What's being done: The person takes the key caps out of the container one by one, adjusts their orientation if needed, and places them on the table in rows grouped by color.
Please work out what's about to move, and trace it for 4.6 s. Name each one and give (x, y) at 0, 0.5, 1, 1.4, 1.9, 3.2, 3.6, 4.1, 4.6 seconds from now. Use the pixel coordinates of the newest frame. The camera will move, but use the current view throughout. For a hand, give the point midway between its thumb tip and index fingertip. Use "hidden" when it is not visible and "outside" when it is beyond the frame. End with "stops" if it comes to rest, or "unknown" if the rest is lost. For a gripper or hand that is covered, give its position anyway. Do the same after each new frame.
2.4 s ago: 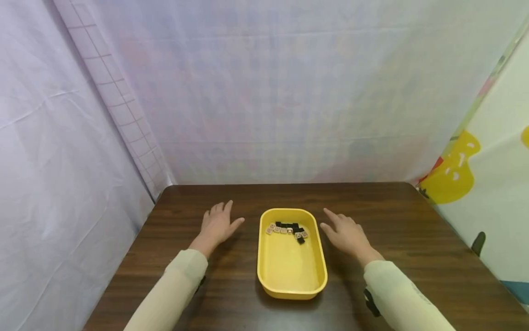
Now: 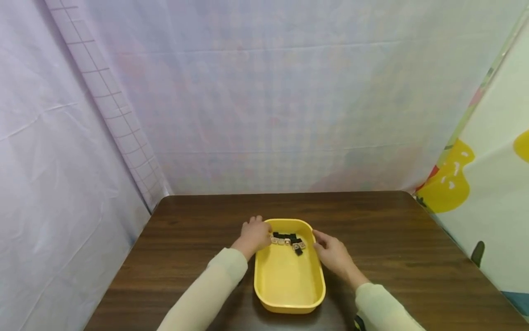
pale pink key cap: hidden hidden hidden (272, 226) (252, 216) (222, 242) (224, 243) (231, 243) (231, 244)
left hand: (279, 233) (278, 239) (280, 237) (280, 227) (263, 213) (231, 241) (233, 242) (240, 243) (239, 242)

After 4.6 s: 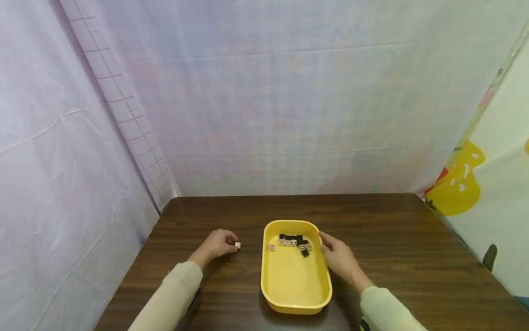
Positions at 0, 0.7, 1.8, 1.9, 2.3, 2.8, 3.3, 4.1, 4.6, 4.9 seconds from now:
pale pink key cap: (272, 247) (272, 247) hidden hidden hidden (277, 237) (281, 228) (249, 220) (226, 239) (229, 245)
left hand: (245, 243) (269, 228) (279, 239) (279, 239) (279, 239) (286, 235) (291, 226) (258, 218) (236, 238) (238, 244)

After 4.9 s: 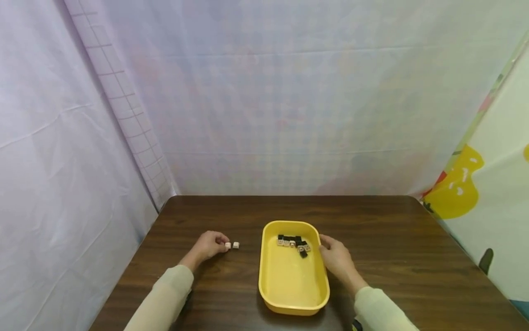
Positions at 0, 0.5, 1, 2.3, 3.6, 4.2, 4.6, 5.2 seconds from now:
pale pink key cap: (292, 243) (292, 243) (292, 243) (292, 243) hidden (288, 234) (265, 226) (228, 232)
left hand: (236, 244) (238, 244) (240, 243) (288, 225) (302, 249) (296, 232) (275, 225) (238, 231)

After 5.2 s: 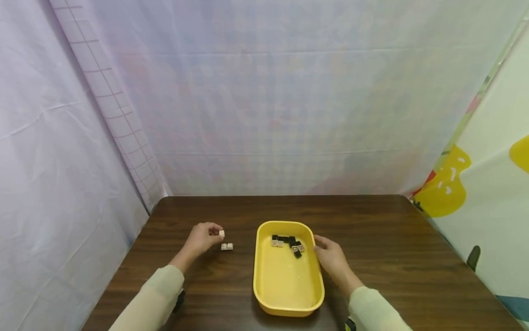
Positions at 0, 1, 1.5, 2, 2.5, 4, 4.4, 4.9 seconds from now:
pale pink key cap: (222, 234) (218, 245) stops
left hand: (232, 232) (227, 245) (228, 245) (229, 244) (228, 241) (302, 246) (300, 253) (303, 249)

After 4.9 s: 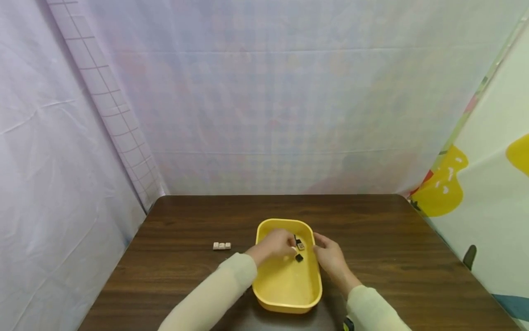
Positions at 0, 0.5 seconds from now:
pale pink key cap: (294, 250) (290, 239)
left hand: (301, 248) (299, 237)

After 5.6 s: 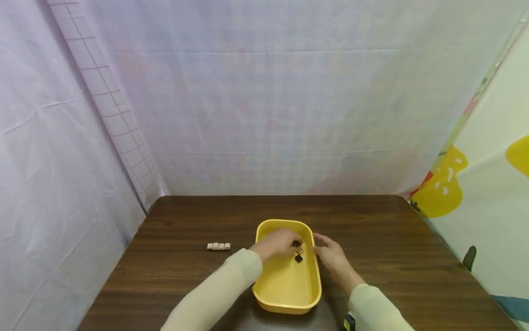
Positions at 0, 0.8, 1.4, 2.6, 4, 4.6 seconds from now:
pale pink key cap: (299, 249) (295, 246) (292, 242) (289, 237) (210, 232) (203, 244)
left hand: (307, 246) (303, 247) (301, 242) (297, 235) (220, 231) (212, 243)

